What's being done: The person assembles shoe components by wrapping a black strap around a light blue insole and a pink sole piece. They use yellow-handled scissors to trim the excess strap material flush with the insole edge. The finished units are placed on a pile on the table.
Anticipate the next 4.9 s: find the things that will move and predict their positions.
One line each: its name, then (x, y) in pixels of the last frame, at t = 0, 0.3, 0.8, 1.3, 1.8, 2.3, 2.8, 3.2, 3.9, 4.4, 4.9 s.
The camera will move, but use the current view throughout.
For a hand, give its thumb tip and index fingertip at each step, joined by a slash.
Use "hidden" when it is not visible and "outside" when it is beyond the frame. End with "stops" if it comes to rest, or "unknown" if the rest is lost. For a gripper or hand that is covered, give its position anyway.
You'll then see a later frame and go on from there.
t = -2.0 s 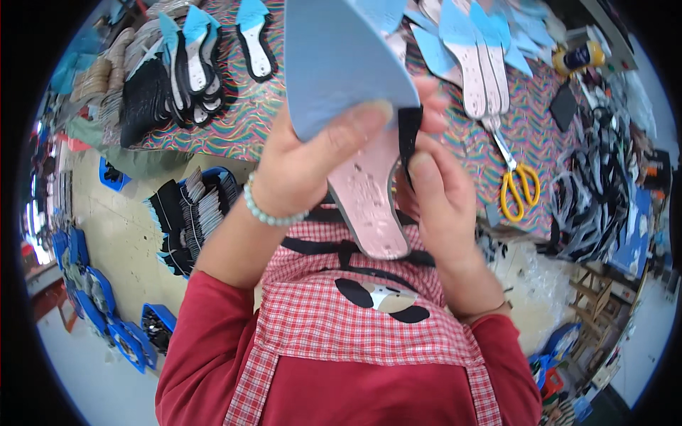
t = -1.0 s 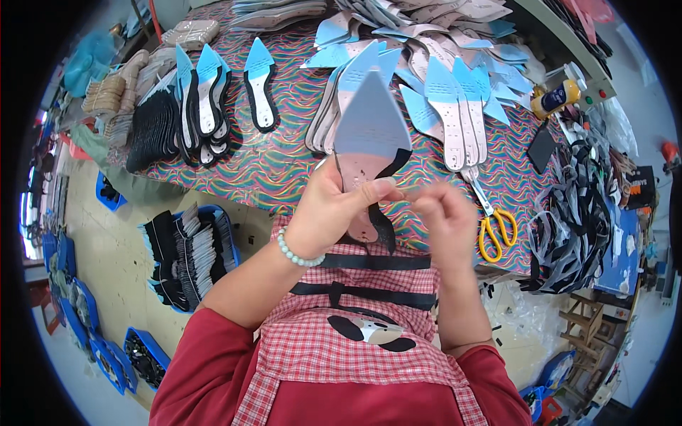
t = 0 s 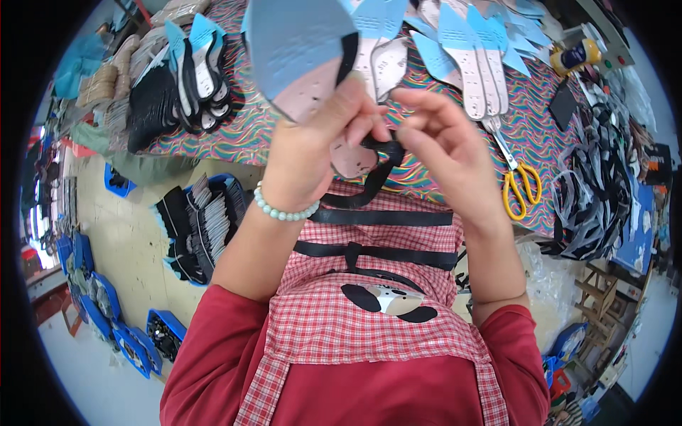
blue-tipped pink insole: (318, 85) (281, 94) (348, 142) (368, 175) (360, 164) (325, 148) (311, 157) (270, 115) (295, 128) (283, 130) (352, 140)
yellow-handled scissors: (515, 170) (515, 170) (515, 170) (515, 170) (515, 170) (515, 170) (515, 170) (529, 179) (445, 237) (444, 181) (427, 205)
black strap: (390, 151) (366, 136) (420, 136) (420, 139) (379, 162) (336, 120) (319, 126) (332, 96) (383, 144) (373, 138) (417, 140)
left hand: (350, 77)/(368, 112) (281, 64)/(316, 86) (368, 155)/(370, 127) (398, 167)/(404, 138) (352, 107)/(387, 122) (367, 144)/(383, 141) (359, 169)/(363, 164) (307, 116)/(329, 121) (365, 152)/(374, 144) (339, 133)/(363, 127) (394, 109)/(411, 116)
right hand: (408, 135)/(405, 95) (375, 174)/(389, 135) (436, 155)/(436, 126) (444, 158)/(442, 139) (388, 186)/(404, 177) (399, 180)/(386, 178) (369, 212)/(375, 188) (516, 206)/(527, 194) (426, 231)/(456, 200) (424, 173)/(452, 145) (406, 228)/(432, 169)

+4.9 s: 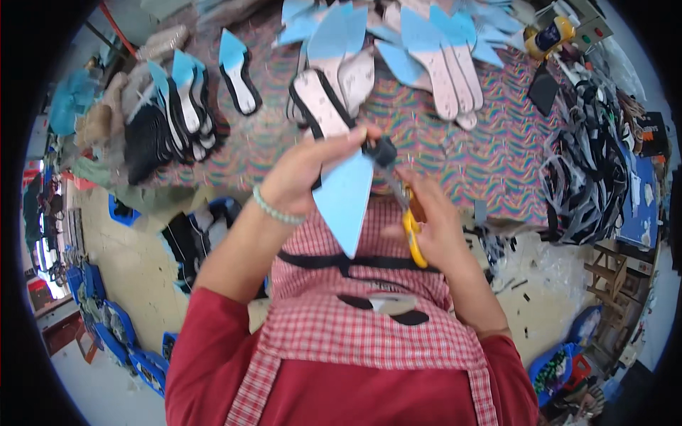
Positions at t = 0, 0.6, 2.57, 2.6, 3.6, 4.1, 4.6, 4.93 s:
blue-tipped pink insole: (337, 154) (371, 136) (217, 73) stops
blue-tipped pink insole: (328, 59) (328, 59) (328, 59) (328, 59) (327, 158) (303, 161) (281, 165) (327, 170)
yellow-handled scissors: (407, 211) (500, 159) stops
black strap: (382, 152) (312, 180) (416, 184) (403, 176) (380, 248) (332, 252) (340, 178) (385, 218)
left hand: (355, 126)/(375, 129) (400, 150)/(405, 164) (326, 118)/(325, 98) (323, 80)/(317, 65) (325, 164)/(328, 141) (252, 166)/(272, 143) (281, 152)/(298, 144) (344, 138)/(350, 139)
right hand: (388, 236)/(405, 177) (415, 189)/(407, 200) (484, 107)/(475, 98) (436, 79)/(429, 74) (335, 114)/(333, 105) (318, 118)/(321, 113) (353, 200)/(349, 189) (395, 191)/(394, 181)

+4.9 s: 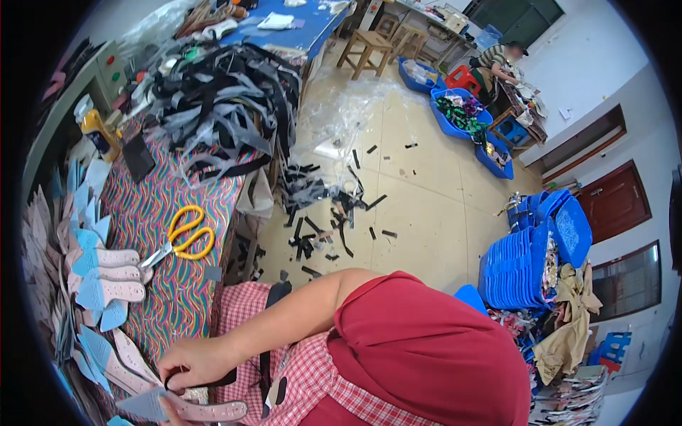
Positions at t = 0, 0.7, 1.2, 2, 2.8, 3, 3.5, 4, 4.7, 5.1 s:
blue-tipped pink insole: (181, 407) (175, 411) (168, 401) (154, 402) (149, 400) (152, 425) outside (186, 409) (173, 417) (169, 414)
black strap: (208, 378) (177, 397) (185, 410) (161, 408) (161, 405) (173, 408) (157, 409) (173, 407) (160, 413) (146, 409)
left hand: (157, 394)/(162, 383) (166, 406)/(161, 398) (158, 398)/(148, 385) (135, 407)/(127, 387) (144, 402)/(150, 383) (144, 414)/(157, 408) outside/(138, 423) (187, 402)/(177, 399) (145, 416)/(147, 397) (155, 420)/(148, 387)
right hand: (175, 386)/(171, 381) (165, 387)/(158, 380) (160, 388)/(158, 382) (182, 397)/(183, 396) (136, 381)/(129, 371) (164, 384)/(144, 373) (177, 406)/(168, 392) (179, 396)/(160, 392) (174, 400)/(166, 393) (173, 399)/(168, 392)

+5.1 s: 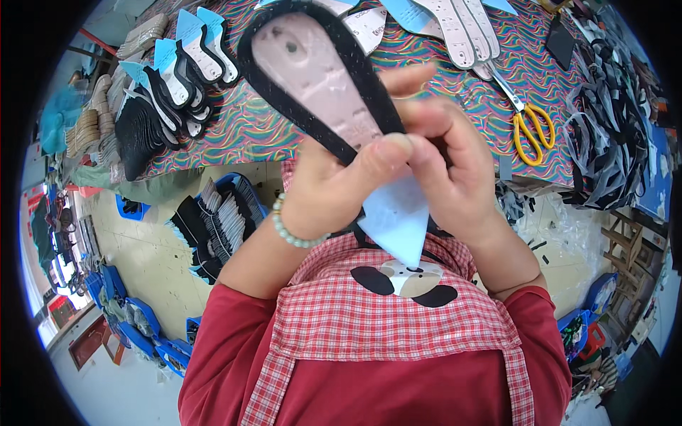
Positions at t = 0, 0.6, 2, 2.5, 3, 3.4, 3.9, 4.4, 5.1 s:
blue-tipped pink insole: (357, 133) (325, 129) (347, 114) (373, 96) (380, 139) (414, 215) hidden hidden hidden
yellow-handled scissors: (523, 112) (523, 112) (421, 182) (504, 106) stops
black strap: (373, 91) (336, 109) (364, 114) (385, 85) (385, 85) (385, 85) hidden hidden hidden
long black strap: hidden hidden hidden hidden hidden hidden (378, 224) (292, 222) (334, 211)
left hand: (359, 115)/(408, 95) (381, 141)/(393, 117) (343, 97)/(365, 94) (407, 109)/(414, 114) (294, 89)/(343, 58) (374, 262)/(459, 185) (272, 193)/(274, 185) (268, 212)/(271, 207) (273, 207)/(312, 207)
right hand: (395, 146)/(396, 129) (396, 152)/(392, 145) (396, 208)/(412, 134) (465, 147)/(461, 131) (408, 153)/(414, 161) (381, 173)/(377, 138) (497, 213)/(497, 205) (314, 227)/(313, 217) (383, 230)/(375, 197)

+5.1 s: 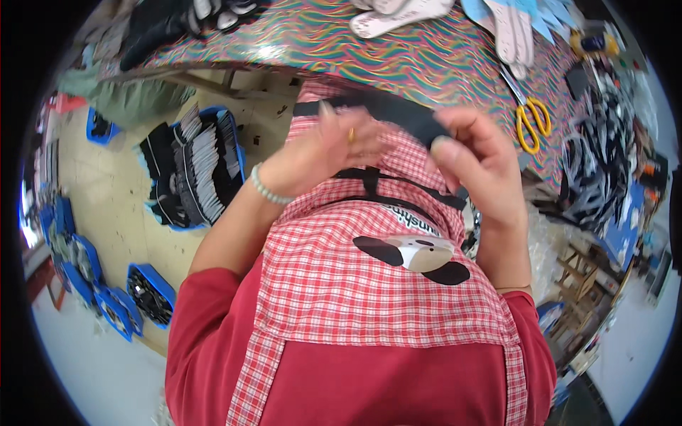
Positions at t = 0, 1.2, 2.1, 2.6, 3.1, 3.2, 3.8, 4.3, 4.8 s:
brighter blue-tipped pink insole: (504, 21) (504, 21) (504, 21) (504, 21) (504, 21) (504, 21) (432, 15) (405, 54) (426, 52)
yellow-handled scissors: (525, 104) (525, 104) (526, 156) (492, 205) (534, 133) (548, 117) stops
long black strap: (400, 112) (462, 262) (492, 105) (511, 154) (515, 113) (519, 104) (464, 119) (473, 60) (481, 75)
right hand: (441, 146)/(436, 116) (511, 286)/(515, 287) (516, 179)/(527, 156) (479, 211)/(484, 188) (519, 157)/(546, 137) (514, 139)/(534, 114) (577, 132)/(568, 126) (468, 40)/(462, 32) (473, 56)/(472, 48)

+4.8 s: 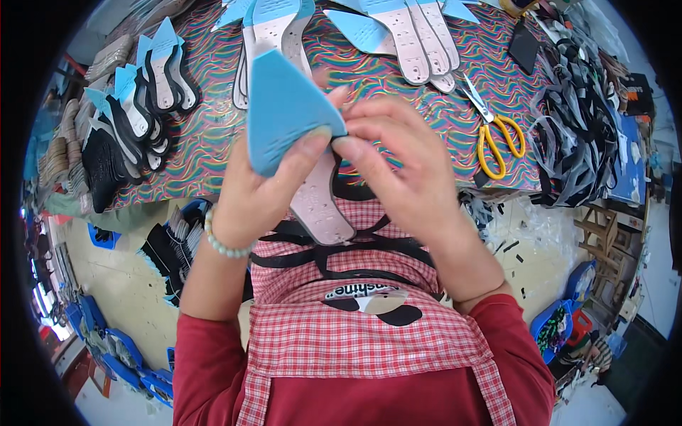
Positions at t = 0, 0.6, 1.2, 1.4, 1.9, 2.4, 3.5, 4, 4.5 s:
brighter blue-tipped pink insole: (304, 154) (270, 156) (305, 109) (312, 108) (266, 97) (238, 115) (315, 175) (293, 180) (272, 175)
long black strap: (346, 183) (311, 176) (332, 131) (357, 193) (337, 155) (343, 141) (290, 94) (327, 165) (330, 181)
left hand: (315, 129)/(330, 103) (247, 123)/(292, 73) (324, 119)/(324, 98) (325, 126)/(326, 99) (283, 83)/(321, 100) (196, 77)/(255, 64) (310, 133)/(348, 123) (247, 128)/(319, 126) (283, 173)/(340, 150)
right hand: (342, 146)/(341, 132) (326, 205)/(323, 198) (347, 160)/(358, 148) (343, 108)/(339, 122) (362, 134)/(350, 98) (337, 177)/(345, 143) (340, 168)/(355, 156) (355, 195)/(365, 177) (357, 183)/(342, 169)

